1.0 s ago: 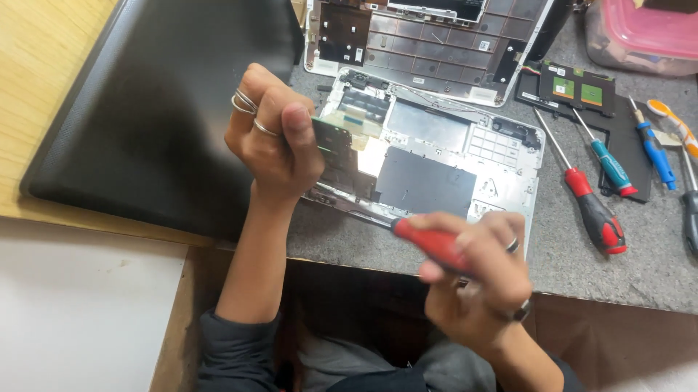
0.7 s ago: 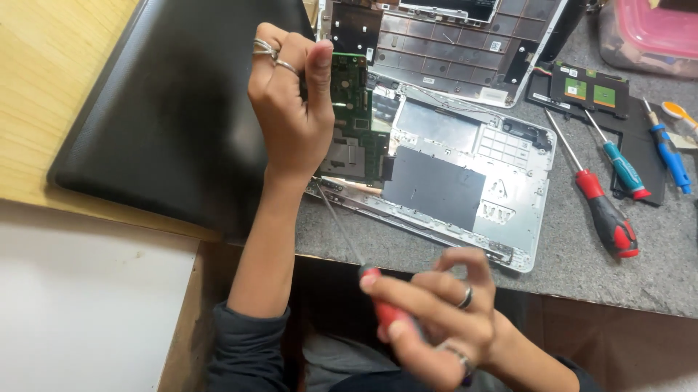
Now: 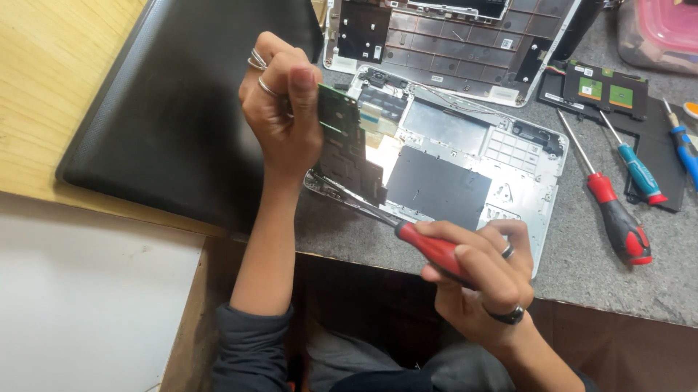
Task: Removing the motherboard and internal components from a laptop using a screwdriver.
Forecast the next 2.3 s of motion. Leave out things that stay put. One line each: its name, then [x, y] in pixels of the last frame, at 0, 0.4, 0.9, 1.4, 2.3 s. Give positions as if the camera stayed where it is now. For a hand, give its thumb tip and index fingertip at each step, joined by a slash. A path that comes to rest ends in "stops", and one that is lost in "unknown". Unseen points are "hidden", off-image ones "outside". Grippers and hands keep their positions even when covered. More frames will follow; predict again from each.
green laptop motherboard: [344, 144] [346, 112] [346, 109] [397, 98] [413, 124]
long red-handled screwdriver: [410, 233] [444, 223] [464, 231] [647, 238] [697, 223]
left hand: [300, 69]/[316, 95] [305, 32]/[301, 70] [357, 54]/[316, 60] [427, 24]/[395, 25] [422, 44]/[404, 68]
right hand: [431, 266]/[469, 269] [467, 241]/[499, 229] [498, 249]/[528, 241] outside [694, 255]/outside

